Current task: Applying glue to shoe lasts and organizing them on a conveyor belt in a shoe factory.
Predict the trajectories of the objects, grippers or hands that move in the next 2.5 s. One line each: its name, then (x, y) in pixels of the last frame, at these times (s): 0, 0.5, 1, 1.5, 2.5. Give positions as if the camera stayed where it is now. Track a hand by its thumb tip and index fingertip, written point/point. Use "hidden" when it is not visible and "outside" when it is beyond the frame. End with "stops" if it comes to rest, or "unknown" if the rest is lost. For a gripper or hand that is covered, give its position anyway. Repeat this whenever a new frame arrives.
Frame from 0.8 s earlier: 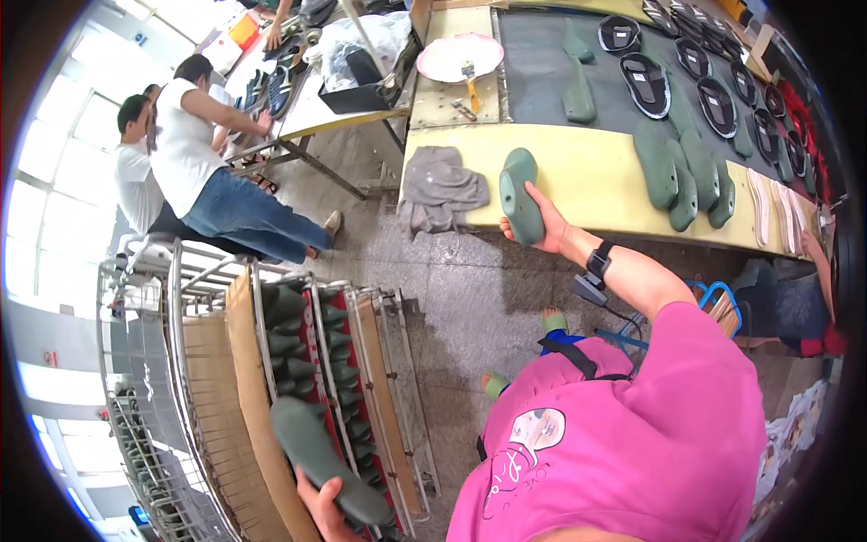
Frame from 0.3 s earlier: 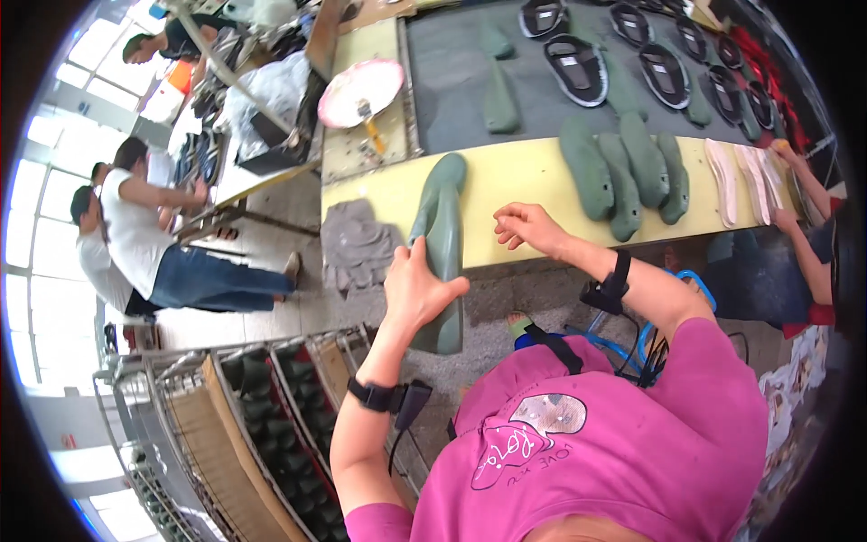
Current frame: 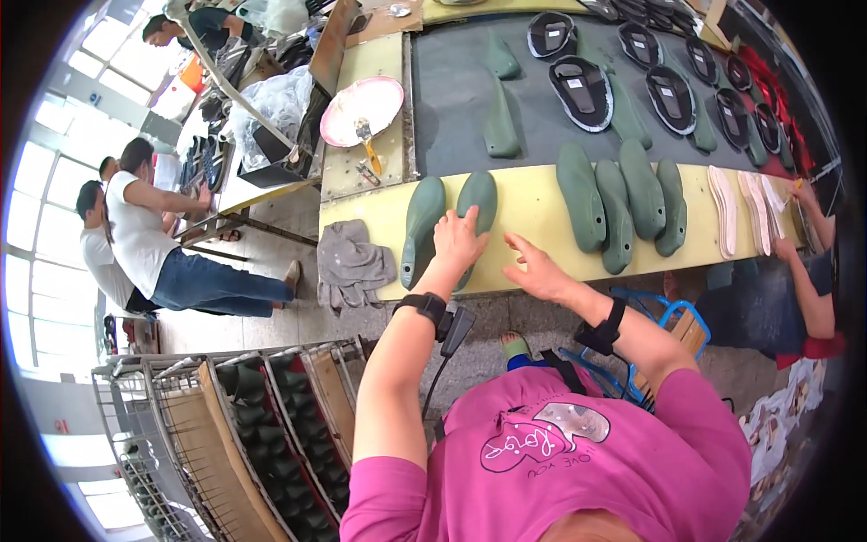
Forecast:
green shoe last: (421, 230) (450, 225) (446, 260) hidden hidden
green shoe last: (471, 224) (504, 202) hidden hidden hidden
left hand: (481, 238)/(466, 215) (483, 244)/(458, 211) (386, 337)/(367, 312) outside outside
right hand: (506, 269)/(507, 234) (479, 235)/(480, 221) (466, 237)/(460, 228) (353, 414)/(352, 409) (281, 533)/(295, 533)

